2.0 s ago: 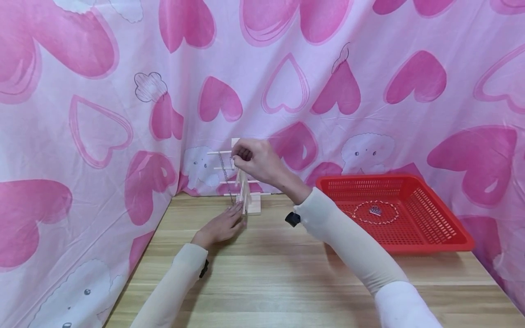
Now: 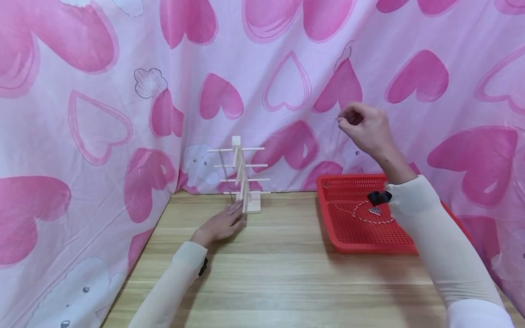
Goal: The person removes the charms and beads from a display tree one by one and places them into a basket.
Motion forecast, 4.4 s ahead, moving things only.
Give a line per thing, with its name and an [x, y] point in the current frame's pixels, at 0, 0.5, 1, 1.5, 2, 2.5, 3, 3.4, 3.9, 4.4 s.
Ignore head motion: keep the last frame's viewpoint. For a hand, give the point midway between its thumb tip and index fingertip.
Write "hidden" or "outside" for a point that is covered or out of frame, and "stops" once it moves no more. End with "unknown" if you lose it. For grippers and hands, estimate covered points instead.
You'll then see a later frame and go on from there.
thin silver chain necklace: [332, 159] [355, 162] [379, 168] [403, 179] [415, 191] [415, 204] [410, 217] [409, 221] stops
right hand: [342, 116] [367, 122] [395, 130] [423, 143] [439, 156] [443, 172] [433, 195] [428, 204] [422, 210] [419, 215]

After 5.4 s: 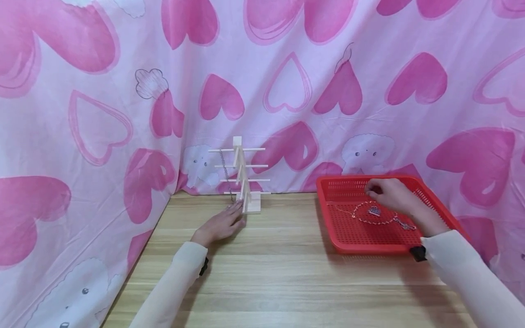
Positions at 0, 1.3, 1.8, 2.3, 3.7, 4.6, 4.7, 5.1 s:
left hand: [244, 214] [245, 214] [245, 214] [245, 214] [221, 172] [222, 156] stops
right hand: [367, 195] [256, 200] [252, 210] [249, 216] [249, 216] unknown

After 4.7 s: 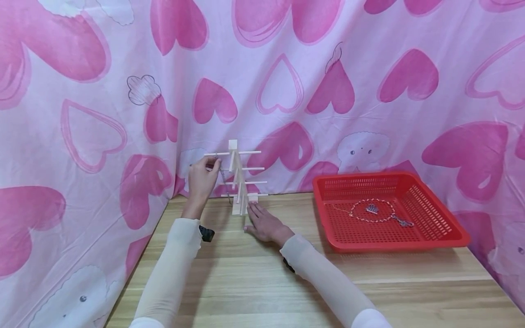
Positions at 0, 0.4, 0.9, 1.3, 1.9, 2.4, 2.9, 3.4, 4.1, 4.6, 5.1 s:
dark chain necklace with small charm: [224, 180] [224, 180] [224, 180] [223, 180] [210, 182] [207, 183] [205, 184] [207, 186] [211, 184] [223, 185] [240, 182]
left hand: [218, 159] [215, 159] [214, 158] [212, 157] [199, 155] [194, 157] [193, 159] [193, 159] [199, 155] [213, 154] [234, 149]

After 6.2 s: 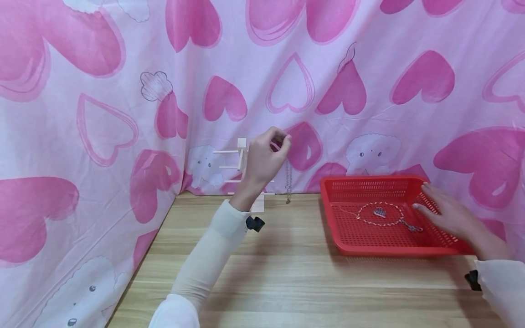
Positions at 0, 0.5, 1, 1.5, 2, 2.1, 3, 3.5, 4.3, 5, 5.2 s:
dark chain necklace with small charm: [289, 173] [294, 171] [308, 172] [324, 167] [340, 173] [343, 174] [365, 190] [366, 207] [363, 226] [360, 230] [359, 231]
left hand: [290, 138] [300, 134] [315, 134] [334, 133] [354, 135] [358, 136] [383, 159] [383, 183] [382, 210] [374, 223] [372, 227]
right hand: [422, 196] [433, 202] stops

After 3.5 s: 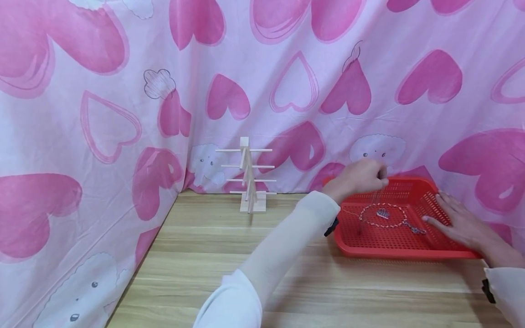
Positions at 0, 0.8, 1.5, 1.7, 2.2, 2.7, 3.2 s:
dark chain necklace with small charm: [369, 209] [366, 228] [363, 232] [362, 233] stops
left hand: [387, 184] [386, 212] [377, 225] [375, 228] [372, 231] [371, 231] unknown

